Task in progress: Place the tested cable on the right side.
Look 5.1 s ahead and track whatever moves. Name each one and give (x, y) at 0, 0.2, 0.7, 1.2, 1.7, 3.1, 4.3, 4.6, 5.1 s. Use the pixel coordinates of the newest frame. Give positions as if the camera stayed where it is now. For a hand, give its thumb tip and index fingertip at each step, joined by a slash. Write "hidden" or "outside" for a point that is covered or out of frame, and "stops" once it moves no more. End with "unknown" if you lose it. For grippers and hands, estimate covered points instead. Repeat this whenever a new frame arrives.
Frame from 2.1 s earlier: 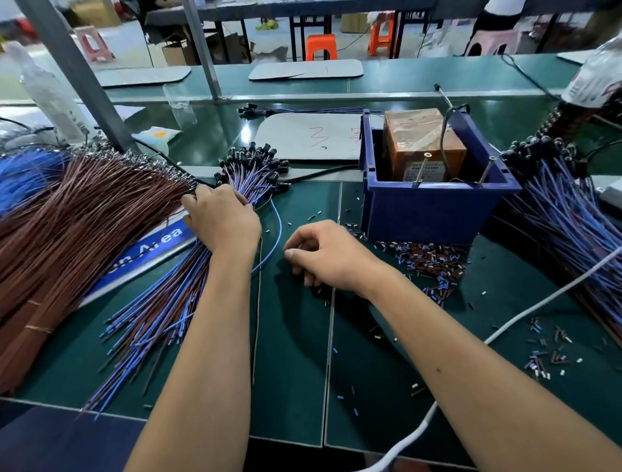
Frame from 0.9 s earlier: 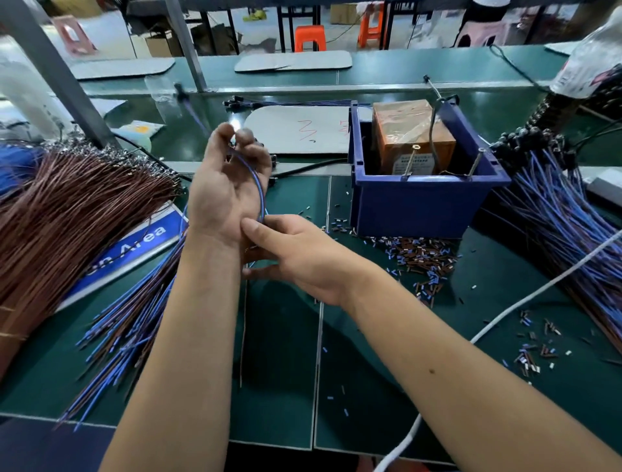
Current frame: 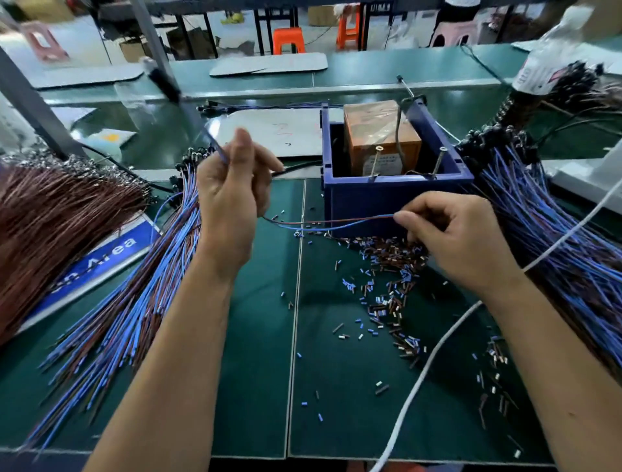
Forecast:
blue and brown cable with bulb: (272, 221) (346, 198) (374, 226) (355, 204) (371, 212) (367, 299) (373, 299) (375, 285) (373, 277)
left hand: (241, 134)/(278, 169) (348, 184)/(359, 195) (383, 233)/(388, 236) (365, 218)/(368, 224) (392, 225)/(392, 224) (360, 195)/(370, 208) (372, 205)/(373, 205) (362, 198)/(371, 192) (359, 192)/(366, 196)
right hand: (397, 213)/(400, 226) (390, 220)/(394, 238) (398, 213)/(401, 233) (423, 204)/(424, 216) (404, 215)/(401, 214) (392, 221)/(393, 215) (416, 196)/(408, 207) (452, 193)/(441, 184) (453, 190)/(450, 168)

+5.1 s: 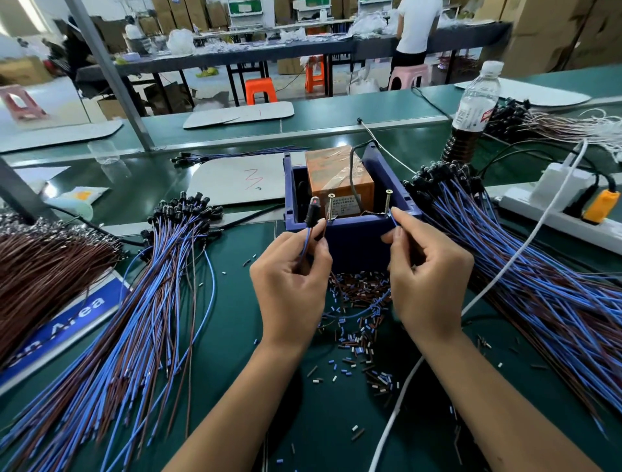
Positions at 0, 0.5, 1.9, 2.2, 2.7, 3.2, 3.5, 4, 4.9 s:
blue and brown cable with bulb: (340, 316) (341, 318) outside (555, 227) (509, 238) hidden hidden hidden hidden
left hand: (318, 236)/(325, 239) (313, 237)/(325, 227) (594, 220)/(601, 215) (512, 162)/(526, 167) (480, 209)/(456, 228) (272, 216)/(266, 237) (193, 260)/(177, 256) (190, 237)/(191, 253) (204, 257)/(205, 251)
right hand: (404, 226)/(399, 206) (407, 228)/(399, 208) outside (599, 251)/(590, 251) (537, 255)/(533, 251) (298, 320)/(309, 319) (210, 315)/(247, 322) (211, 298)/(245, 323) (231, 297)/(245, 321)

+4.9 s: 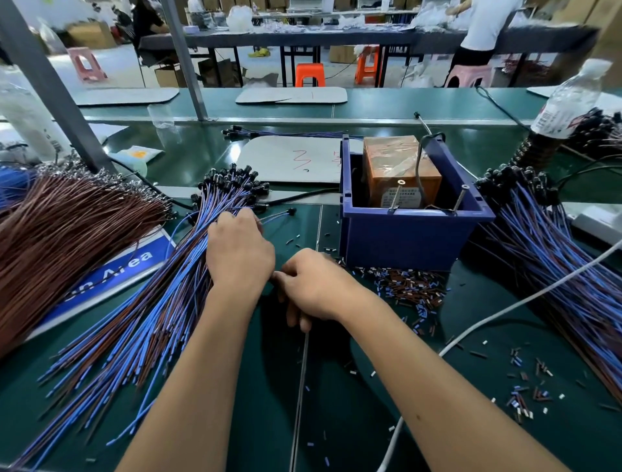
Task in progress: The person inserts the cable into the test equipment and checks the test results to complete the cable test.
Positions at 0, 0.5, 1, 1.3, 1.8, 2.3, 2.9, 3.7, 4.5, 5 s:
blue and brown cable with bulb: (260, 222) (266, 190) (347, 244) (428, 251) (388, 272) (383, 265) (388, 263) (400, 265) stops
left hand: (250, 229)/(251, 224) (226, 108)/(228, 133) (316, 161)/(322, 182) (435, 252)/(435, 232) (415, 250)/(410, 255) (409, 249)/(407, 261) (412, 246)/(410, 255) (363, 217)/(373, 211) (376, 221)/(382, 208) (376, 218)/(385, 207)
right hand: (273, 272)/(284, 299) (280, 199)/(270, 220) (431, 234)/(425, 250) (436, 246)/(436, 267) (431, 247)/(427, 259) (447, 236)/(443, 252) (423, 250)/(421, 253) (488, 220)/(486, 228) (481, 229)/(478, 209) (476, 230)/(472, 210)

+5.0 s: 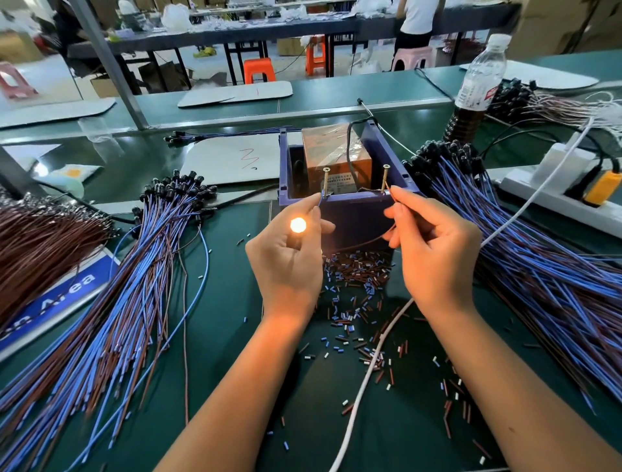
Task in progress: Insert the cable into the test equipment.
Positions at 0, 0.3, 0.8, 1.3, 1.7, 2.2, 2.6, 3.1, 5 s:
blue and brown cable with bulb: (340, 251) (341, 251) (429, 255) (601, 291) (534, 218) (496, 213) hidden hidden hidden
left hand: (310, 207)/(317, 195) (309, 208)/(316, 195) (411, 188)/(423, 181) (621, 227)/outside (501, 158)/(529, 154) (472, 169)/(466, 192) (482, 176)/(474, 205) (311, 195)/(310, 218) (279, 119)/(306, 156)
right hand: (404, 206)/(399, 187) (404, 206)/(398, 187) (485, 206)/(487, 190) outside (539, 227)/(541, 209) (543, 201)/(555, 190) (457, 254)/(497, 204) (322, 260)/(314, 240) (369, 226)/(364, 235)

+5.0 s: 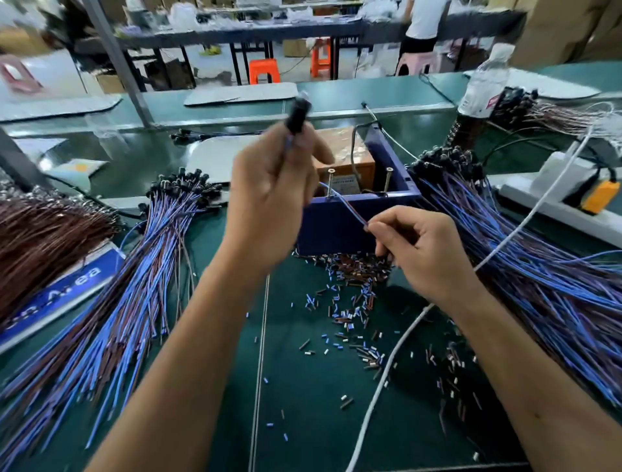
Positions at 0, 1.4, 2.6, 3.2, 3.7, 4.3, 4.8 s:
blue and brown cable with bulb: (326, 187) (278, 188) (325, 243) (330, 243) (340, 239) (336, 281) (339, 284)
left hand: (290, 121)/(313, 157) (366, 213)/(370, 214) (345, 239)/(349, 242) (356, 232)/(357, 232) (360, 233)/(363, 230) (311, 201)/(317, 206) (314, 204)/(318, 205)
right hand: (371, 227)/(367, 235) (373, 200)/(364, 203) (385, 233)/(387, 230) (364, 233)/(363, 237) (356, 247)/(356, 254) (400, 204)/(393, 208) (406, 204)/(402, 185)

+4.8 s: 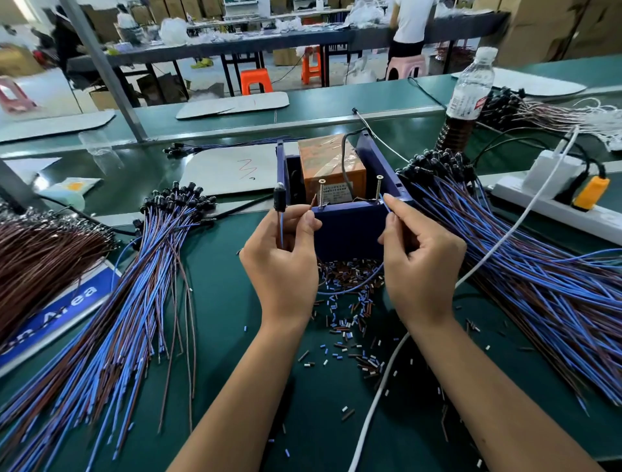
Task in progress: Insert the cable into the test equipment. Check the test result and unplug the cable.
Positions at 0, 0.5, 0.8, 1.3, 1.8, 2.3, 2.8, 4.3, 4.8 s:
blue and brown cable with bulb: (335, 293) (336, 293) (387, 288) (611, 310) (536, 202) (509, 226) hidden hidden hidden
blue and brown cable with bulb: hidden hidden hidden hidden hidden hidden hidden (220, 173) (309, 246)
left hand: (306, 215)/(310, 216) (298, 213)/(305, 212) (371, 180)/(381, 186) (577, 239)/(610, 239) (486, 146)/(511, 147) (485, 191)/(458, 221) (235, 234)/(235, 260) (148, 40)/(157, 50) (316, 190)/(326, 192)
right hand: (398, 211)/(393, 192) (401, 213)/(394, 195) (443, 206)/(442, 184) outside (568, 202)/(567, 187) (531, 231)/(543, 242) (281, 229)/(293, 239) (220, 211)/(206, 244) (341, 243)/(345, 254)

